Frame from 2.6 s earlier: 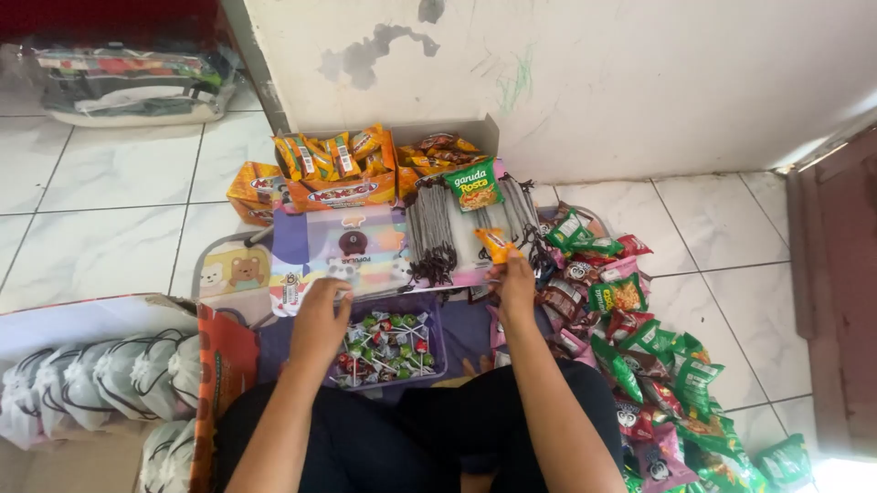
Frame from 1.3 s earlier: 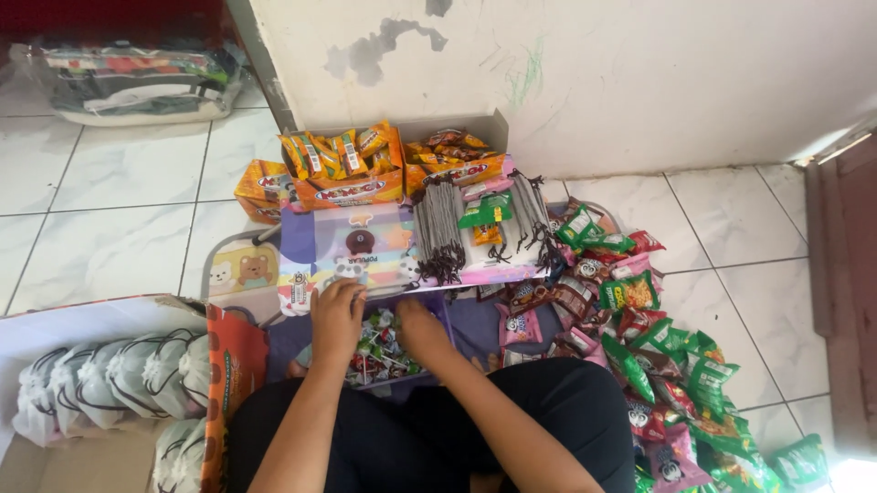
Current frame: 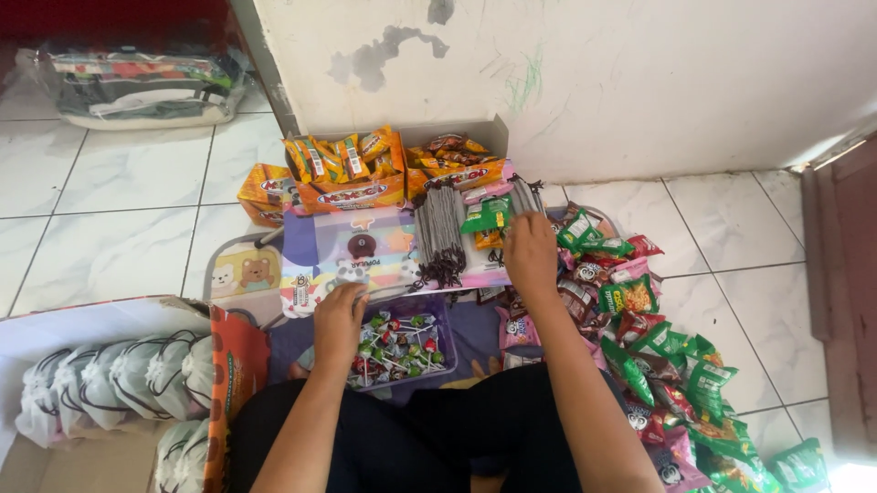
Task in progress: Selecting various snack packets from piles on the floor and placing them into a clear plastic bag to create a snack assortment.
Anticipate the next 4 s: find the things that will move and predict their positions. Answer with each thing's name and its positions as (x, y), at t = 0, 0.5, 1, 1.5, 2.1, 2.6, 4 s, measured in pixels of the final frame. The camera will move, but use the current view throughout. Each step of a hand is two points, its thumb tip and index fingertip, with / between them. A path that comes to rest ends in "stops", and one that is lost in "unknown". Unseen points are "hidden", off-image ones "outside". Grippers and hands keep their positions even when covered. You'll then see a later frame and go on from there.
clear drawstring bag with bear print: (364, 252) (360, 258) (355, 275) (358, 285) (382, 289) (422, 308) (423, 351)
green Garuda Rosta snack packet: (486, 215) (470, 215) (427, 325) (425, 325) (420, 325) (420, 309) (407, 323)
left hand: (366, 295)/(366, 289) (375, 307)/(374, 301) (379, 316)/(377, 313) (387, 317)/(384, 319) (415, 330)/(413, 330) (390, 312)/(380, 290) (396, 337)/(397, 327)
right hand: (510, 233)/(511, 225) (485, 214)/(480, 201) (450, 314)/(454, 305) (440, 314)/(445, 312) (426, 328)/(433, 320) (439, 336)/(438, 321) (445, 335)/(437, 324)

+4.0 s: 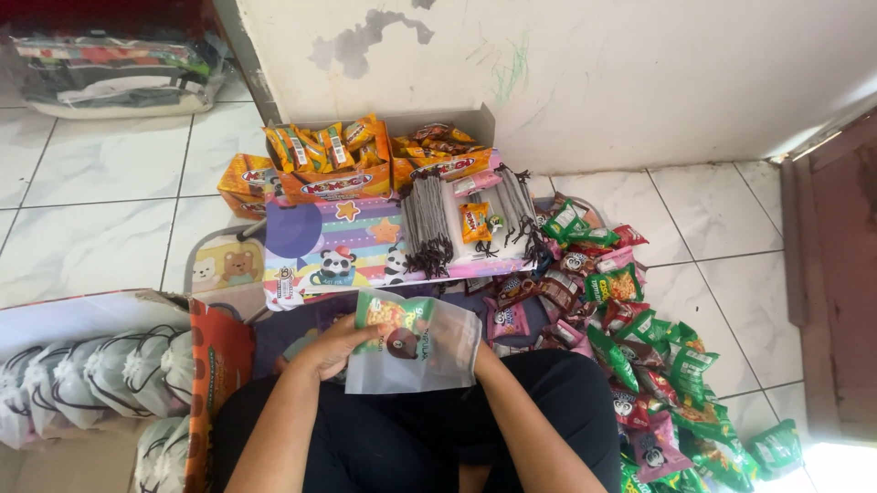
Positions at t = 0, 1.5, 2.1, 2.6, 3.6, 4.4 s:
clear drawstring bag with bear print: (411, 344) (393, 298) (407, 326) (408, 334) (403, 309) (407, 307)
green Garuda Rosta snack packet: (393, 316) (362, 288) (379, 304) (384, 309) (373, 292) (378, 331)
small orange snack packet: (476, 222) (478, 252) (409, 332) (373, 366) (380, 345) (365, 285)
left hand: (384, 330)/(385, 319) (346, 294)/(353, 294) (369, 310)/(372, 309) (374, 313)/(376, 313) (343, 290)/(373, 294) (354, 306)/(361, 299)
right hand: (433, 327)/(425, 316) (497, 256)/(493, 241) (434, 326)/(424, 309) (424, 325)/(413, 316) (426, 292)/(422, 273) (494, 286)/(470, 278)

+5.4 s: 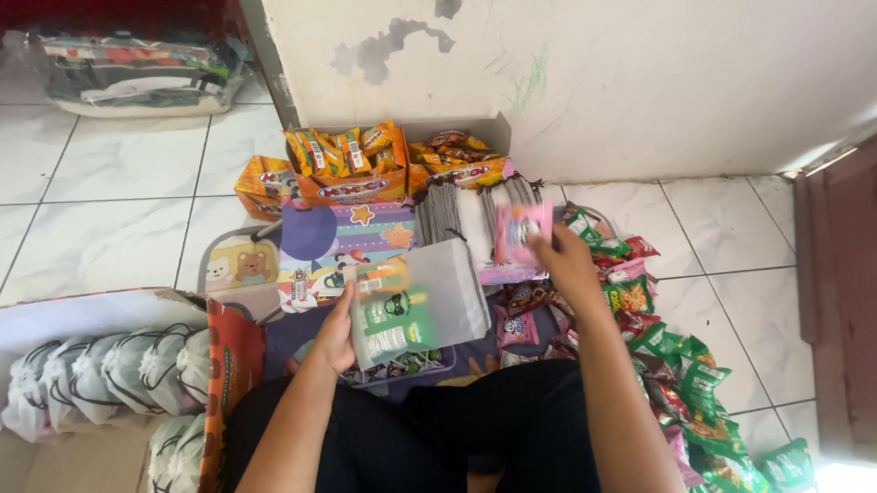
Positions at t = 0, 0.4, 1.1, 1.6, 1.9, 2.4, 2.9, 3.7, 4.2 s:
clear drawstring bag with bear print: (415, 303) (422, 317) (428, 339) (427, 338) (426, 336) (423, 329) (422, 324) (404, 292) (405, 290)
green Garuda Rosta snack packet: (393, 319) (399, 336) (392, 354) hidden hidden hidden (395, 354) (389, 329) (389, 328)
pink panda snack packet: (522, 233) (501, 301) (423, 336) (406, 336) (405, 335) (395, 322) (393, 307) (367, 286) (367, 287)
left hand: (348, 281)/(376, 290) (359, 289)/(385, 300) (377, 294)/(394, 312) (369, 292)/(392, 314) (364, 289)/(396, 311) (384, 315)/(386, 301) (388, 311)/(384, 295) (367, 293)/(361, 287) (367, 292)/(360, 286)
right hand: (527, 244)/(531, 234) (511, 305)/(501, 296) (459, 330)/(452, 323) (437, 333)/(435, 335) (435, 326)/(436, 334) (419, 337)/(432, 336) (414, 312)/(408, 305) (506, 234)/(508, 217) (508, 228)/(509, 230)

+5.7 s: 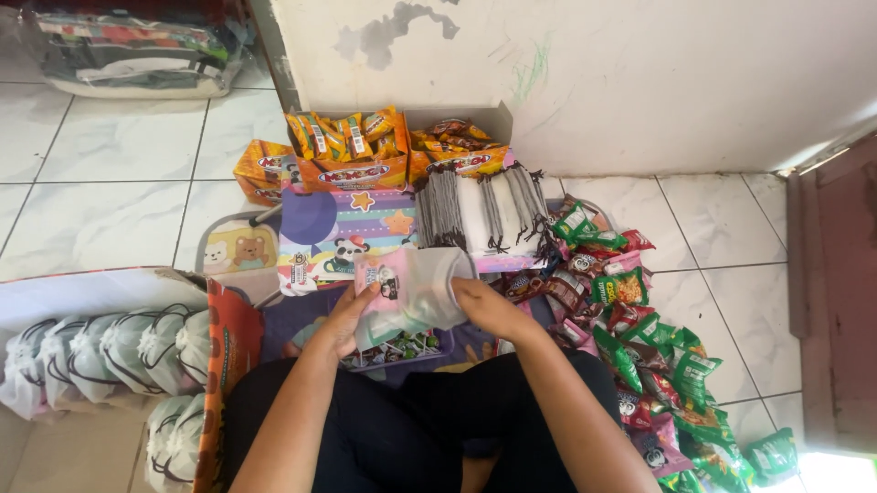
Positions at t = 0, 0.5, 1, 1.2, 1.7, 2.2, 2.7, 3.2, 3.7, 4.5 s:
clear drawstring bag with bear print: (411, 292) (412, 293) (417, 299) (417, 303) (409, 281) (401, 272) (368, 211) (365, 241) (371, 239) (373, 242)
green Garuda Rosta snack packet: (389, 325) (389, 326) hidden hidden hidden hidden hidden (376, 227) (380, 226) (383, 226)
pink panda snack packet: (381, 282) (382, 282) (387, 288) (390, 290) (373, 277) (364, 274) hidden hidden hidden hidden
green lollipop: hidden (411, 317) (424, 326) (418, 332) (413, 310) (408, 291) hidden hidden hidden hidden
left hand: (376, 287)/(375, 283) (378, 287)/(377, 283) (383, 290)/(383, 283) (382, 295)/(382, 286) (369, 285)/(365, 274) (364, 280)/(350, 259) (351, 270)/(289, 243) (365, 296)/(370, 256) (370, 298)/(373, 267) (332, 312)/(340, 275)
right hand: (457, 295)/(440, 292) (423, 330)/(430, 302) (452, 319)/(442, 312) (449, 330)/(432, 316) (474, 310)/(456, 290) (440, 268)/(444, 236) (393, 217)/(380, 206) (393, 282)/(372, 262) (389, 283)/(377, 267) (427, 297)/(409, 275)

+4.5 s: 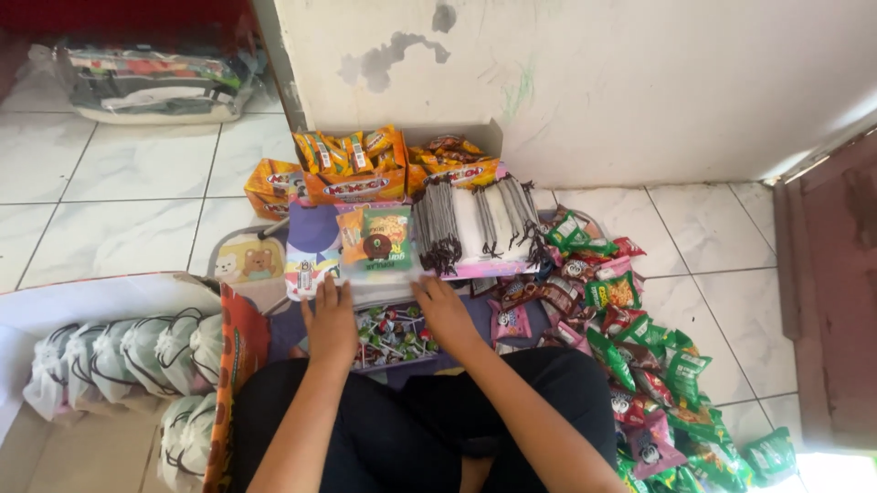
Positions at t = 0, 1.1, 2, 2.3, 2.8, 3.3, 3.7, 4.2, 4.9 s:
green Garuda Rosta snack packet: (386, 237) (388, 241) (389, 242) (386, 241) hidden hidden hidden hidden (375, 252)
small orange snack packet: (351, 236) (353, 238) (356, 238) (354, 237) (355, 236) (357, 237) (354, 241) (353, 244) (347, 253)
left hand: (339, 318)/(346, 284) (312, 315)/(318, 306) (264, 309)/(264, 301) (317, 295)/(289, 282) (374, 286)/(370, 301) (381, 297)/(372, 300) (395, 306)/(380, 303) (394, 306)/(383, 304) (368, 299)/(365, 307)
right hand: (428, 303)/(411, 282) (442, 316)/(445, 310) (472, 310)/(473, 306) (454, 303)/(441, 279) (389, 252)/(372, 234) (398, 254)/(372, 239) (400, 263)/(370, 242) (362, 273)/(355, 247) (416, 293)/(393, 249)

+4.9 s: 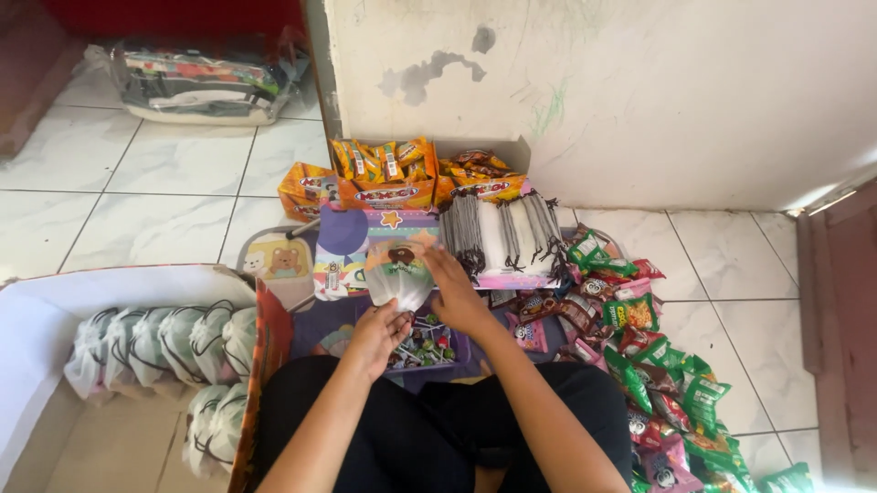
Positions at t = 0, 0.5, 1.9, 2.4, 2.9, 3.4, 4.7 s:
clear drawstring bag with bear print: (399, 270) (370, 335) (174, 420) (162, 422) stops
clear drawstring bag with bear print: hidden hidden hidden hidden hidden (500, 239) (410, 198)
left hand: (393, 300)/(389, 307) (364, 382)/(321, 292) (188, 446)/(151, 425) (335, 342)/(339, 324) (401, 303)/(410, 297) (394, 300)/(404, 295) (366, 289)/(378, 285)
right hand: (440, 296)/(421, 253) (405, 318)/(391, 310) (417, 378)/(407, 371) (495, 327)/(492, 304) (504, 257)/(514, 235) (524, 240)/(524, 221) (459, 212)/(451, 188)

